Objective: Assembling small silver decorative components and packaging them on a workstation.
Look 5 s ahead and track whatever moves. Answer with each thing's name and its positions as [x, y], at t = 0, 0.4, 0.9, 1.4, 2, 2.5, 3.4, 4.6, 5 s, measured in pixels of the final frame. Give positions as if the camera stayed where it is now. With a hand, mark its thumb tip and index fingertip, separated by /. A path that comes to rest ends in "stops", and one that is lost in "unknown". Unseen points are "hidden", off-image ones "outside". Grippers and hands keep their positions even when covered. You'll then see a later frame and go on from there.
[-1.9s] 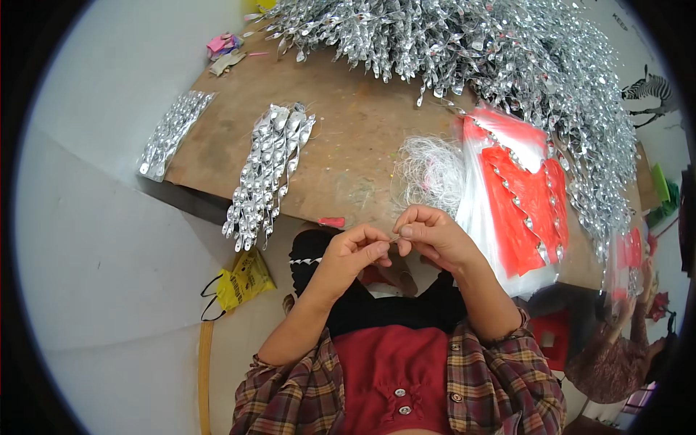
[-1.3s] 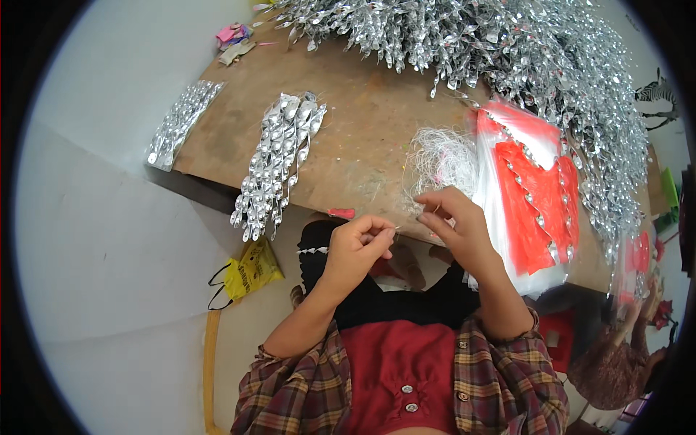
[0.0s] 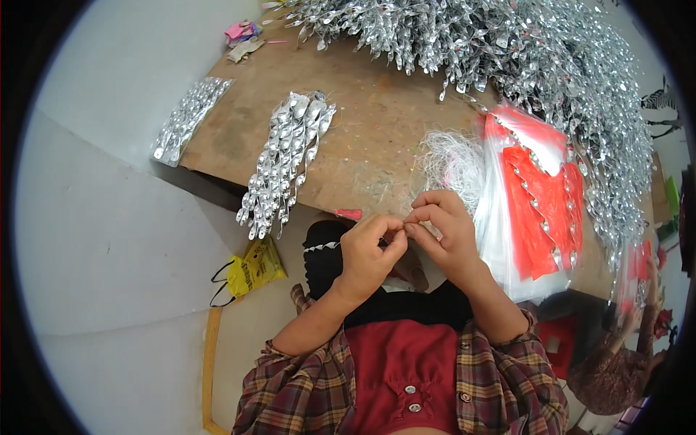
twisted silver strip: hidden hidden hidden hidden hidden hidden hidden [376, 211] [332, 226]
thin silver string: [405, 223] [408, 229] [408, 229] [423, 218] [424, 218] [445, 210] hidden hidden hidden
left hand: [398, 232]/[398, 227] [400, 229]/[406, 226] [401, 228]/[404, 226] [407, 236]/[411, 228] [407, 231]/[411, 226] [400, 243]/[408, 228] [284, 157]/[276, 142] [343, 162]/[348, 151] [339, 181]/[329, 158]
right hand: [412, 229]/[413, 219] [416, 233]/[415, 225] [417, 232]/[416, 225] [438, 213]/[436, 210] [442, 200]/[436, 203] [469, 181]/[465, 181] [474, 162]/[469, 151] [424, 294]/[427, 301] [440, 218]/[441, 215]

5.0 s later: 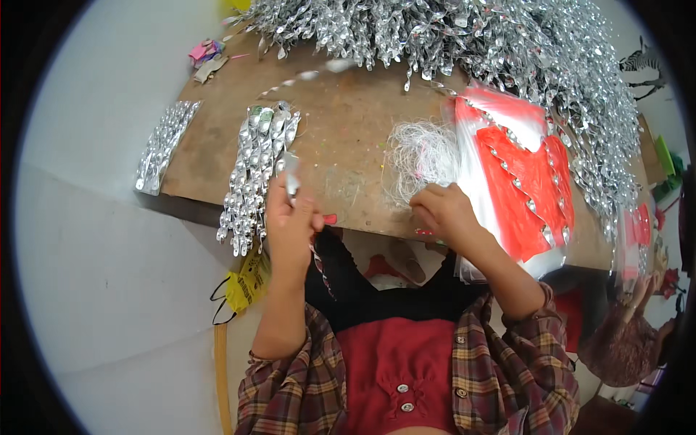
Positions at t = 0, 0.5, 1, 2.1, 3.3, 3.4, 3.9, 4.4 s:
twisted silver strip: [307, 234] [347, 238] [351, 233] [383, 239] [370, 228] [369, 227] [372, 228] [365, 238]
thin silver string: hidden hidden [430, 196] [406, 222] [394, 202] [394, 201] [396, 201] [391, 218]
left hand: [307, 189]/[296, 167] [369, 220]/[367, 202] [379, 216]/[382, 220] [407, 229]/[411, 216] [388, 225]/[397, 204] [389, 226]/[396, 204] [393, 228]/[394, 205] [381, 233]/[388, 208]
right hand: [418, 212]/[420, 208] [410, 211]/[413, 208] [439, 199]/[438, 199] [417, 228]/[418, 224] [413, 200]/[414, 199] [413, 200]/[414, 199] [411, 200]/[412, 199] [402, 213]/[400, 211]

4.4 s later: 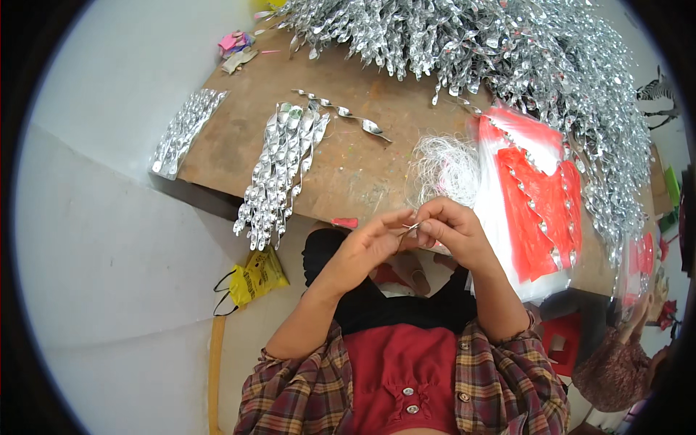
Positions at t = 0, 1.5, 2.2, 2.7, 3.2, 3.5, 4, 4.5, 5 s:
twisted silver strip: [386, 245] [349, 252] [340, 263] [351, 271] [346, 264] [344, 259] [340, 262] [341, 264] [344, 266]
thin silver string: [412, 227] [430, 210] [417, 216] [408, 244] [406, 230] [405, 229] [401, 228] [403, 229] [410, 229]
left hand: [402, 241]/[410, 218] [392, 240]/[405, 217] [376, 256]/[385, 231] [407, 261]/[415, 251] [399, 239]/[400, 236] [396, 237]/[398, 232] [391, 234]/[396, 228] [393, 234]/[397, 230] [401, 239]/[405, 232]
right hand: [424, 223]/[421, 221] [460, 196]/[452, 200] [451, 196]/[442, 201] [415, 234]/[410, 236] [422, 232]/[419, 218] [412, 232]/[413, 224] [405, 230]/[405, 229] [411, 230]/[408, 228] [417, 221]/[416, 217]

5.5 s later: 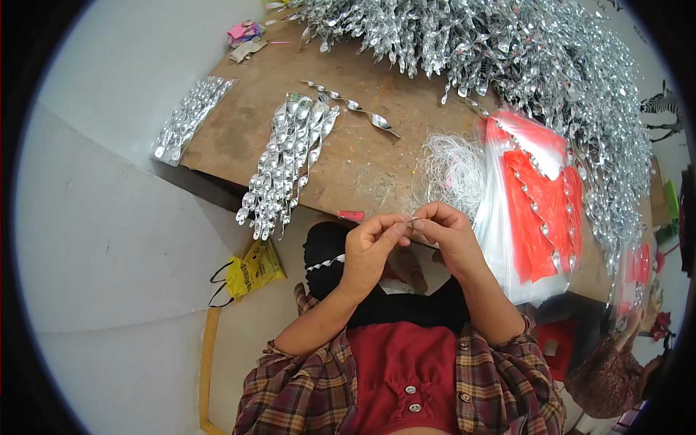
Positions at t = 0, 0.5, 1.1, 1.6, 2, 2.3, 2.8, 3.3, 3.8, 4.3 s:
twisted silver strip: [348, 257] [348, 255] [347, 263] [348, 261] [349, 260] [348, 265] [417, 238] hidden hidden hidden
twisted silver strip: [352, 105] [352, 105] [352, 105] [352, 105] [352, 105] [352, 105] [352, 105] [352, 105] [353, 108] [387, 201]
thin silver string: [411, 221] [405, 222] [412, 231] [410, 232] [425, 218] [420, 232] [485, 184] hidden hidden hidden
left hand: [401, 226]/[406, 220] [399, 231]/[400, 226] [401, 232]/[405, 231] [404, 233]/[405, 231] [410, 238]/[414, 230] [404, 238]/[409, 235] [396, 253]/[403, 240] [271, 166]/[267, 154] [299, 186]/[297, 170] [449, 219]/[472, 190]
right hand: [418, 221]/[417, 219] [413, 226]/[417, 218] [421, 230]/[419, 223] [418, 234]/[418, 230] [437, 212]/[436, 208] [431, 217]/[428, 218] [514, 158]/[509, 157] [451, 172]/[446, 163] [412, 137]/[407, 126] [492, 211]/[487, 202]

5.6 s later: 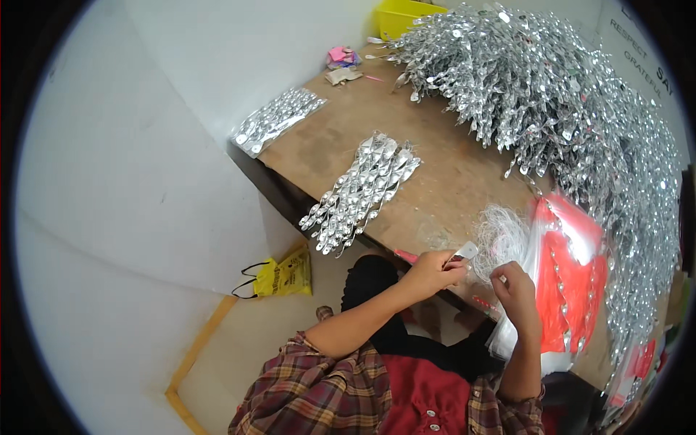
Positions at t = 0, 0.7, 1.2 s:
twisted silver strip: [435, 272] [449, 268] [453, 275]
thin silver string: hidden [504, 263] [474, 269]
right hand: [498, 278]/[500, 277] [509, 269]/[509, 268] [477, 281]/[477, 265]

